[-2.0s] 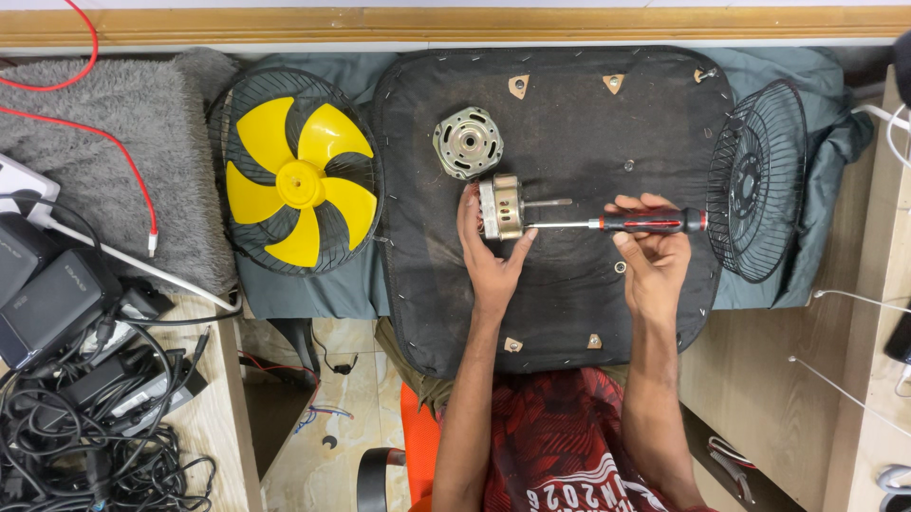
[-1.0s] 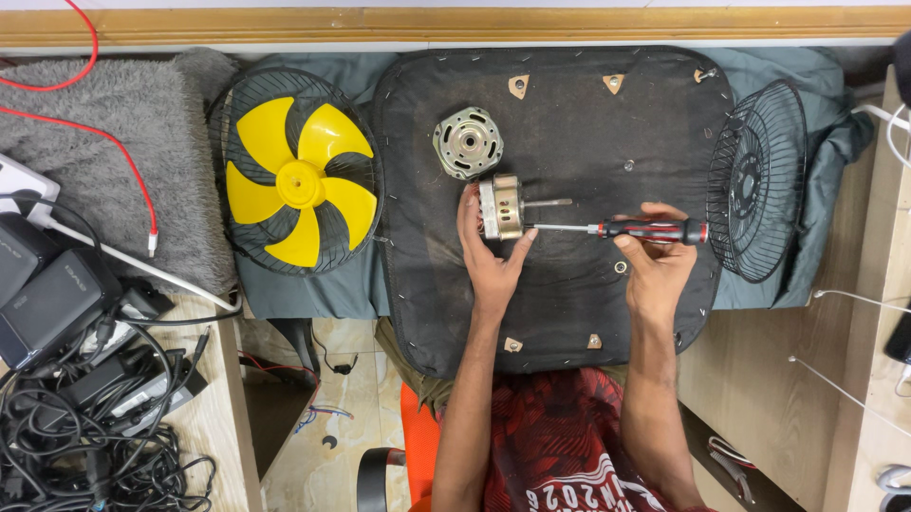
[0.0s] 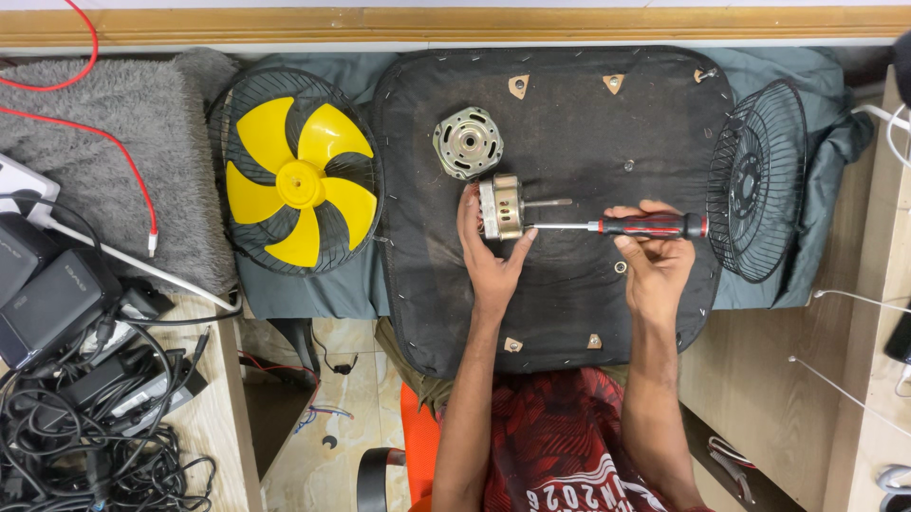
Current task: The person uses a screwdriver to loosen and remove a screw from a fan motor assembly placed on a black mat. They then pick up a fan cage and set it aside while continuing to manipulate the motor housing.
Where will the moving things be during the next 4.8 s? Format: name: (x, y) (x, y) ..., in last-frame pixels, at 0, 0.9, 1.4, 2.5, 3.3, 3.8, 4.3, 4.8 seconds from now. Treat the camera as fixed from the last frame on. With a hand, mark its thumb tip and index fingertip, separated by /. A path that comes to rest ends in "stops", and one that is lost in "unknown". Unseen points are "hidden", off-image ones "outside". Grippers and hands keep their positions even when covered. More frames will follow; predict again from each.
red and black screwdriver: (621, 226) (621, 225) (620, 222) (620, 223) (621, 228) (621, 229) (620, 227) (647, 230)
left hand: (532, 231)/(472, 199) (532, 231)/(472, 199) (533, 232)/(472, 198) (532, 232)/(472, 198) (533, 232)/(472, 198) (501, 234)/(472, 196) (504, 230)/(471, 197) (488, 232)/(473, 195)
right hand: (617, 235)/(644, 203) (619, 235)/(645, 205) (622, 234)/(647, 205) (621, 236)/(649, 203) (618, 233)/(650, 199) (622, 236)/(646, 211) (626, 239)/(649, 208) (693, 231)/(679, 211)

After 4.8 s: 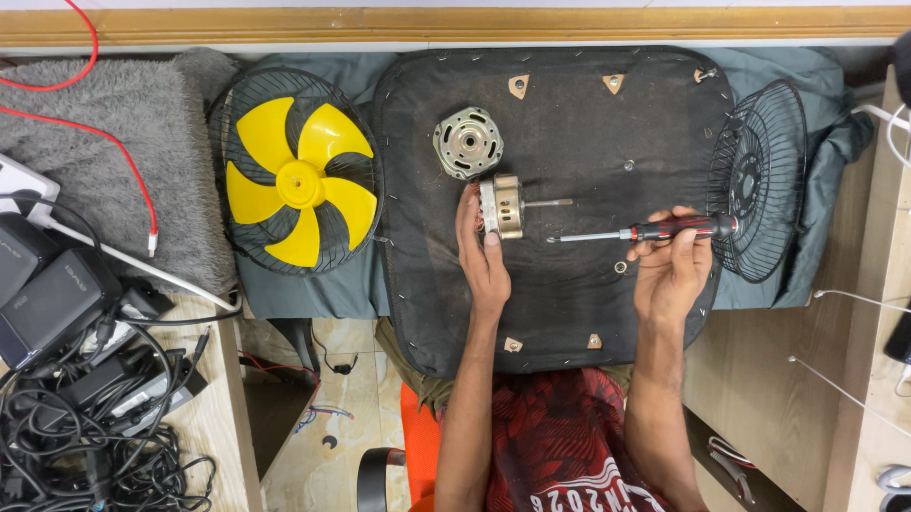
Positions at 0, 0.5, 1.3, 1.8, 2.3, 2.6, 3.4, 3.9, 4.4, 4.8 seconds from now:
metal fan motor with shaft: (501, 206) (502, 206) (500, 205) (500, 205) (500, 205) (500, 205) (502, 214) (526, 218) stops
red and black screwdriver: (648, 230) (614, 230) (598, 231) (599, 232) (600, 235) (600, 237) (615, 241) (591, 257) stops
left hand: (488, 232)/(473, 195) (486, 234)/(474, 195) (500, 233)/(474, 196) (502, 231)/(474, 195) (502, 232)/(460, 198) (504, 229)/(471, 196) (527, 230)/(470, 201) (538, 238)/(492, 205) (547, 236)/(496, 207) (555, 260)/(497, 231)
right hand: (693, 231)/(679, 211) (651, 236)/(644, 211) (624, 238)/(624, 213) (610, 250)/(632, 215) (605, 242)/(628, 215) (606, 248)/(629, 219) (650, 225)/(636, 224) (584, 231)/(581, 226) (579, 227)/(581, 218) (581, 235)/(587, 217)

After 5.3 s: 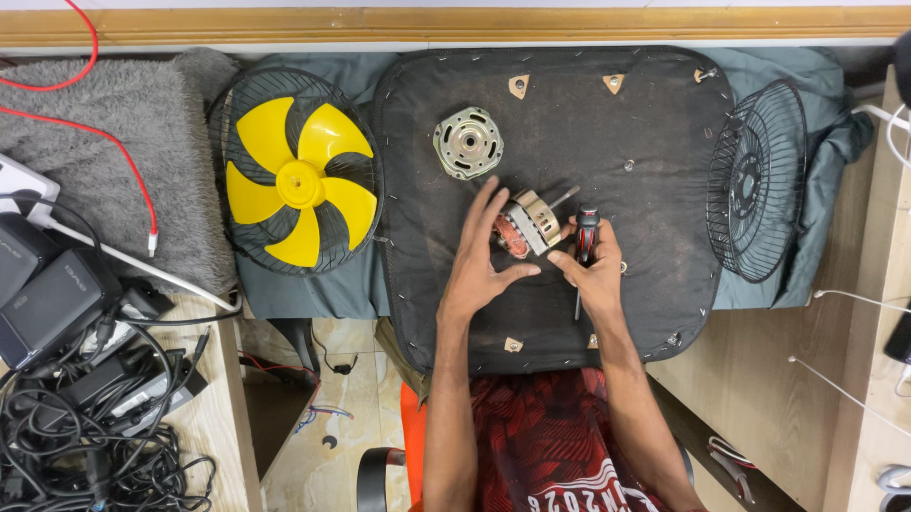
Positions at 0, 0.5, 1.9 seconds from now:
metal fan motor with shaft: (531, 223) (533, 227) (566, 224)
red and black screwdriver: (584, 259) (584, 256) (665, 253)
left hand: (538, 271)/(503, 191) (549, 256)/(507, 207) (554, 242)/(539, 193)
right hand: (553, 255)/(573, 222) (561, 254)/(571, 224) (665, 248)/(671, 236)

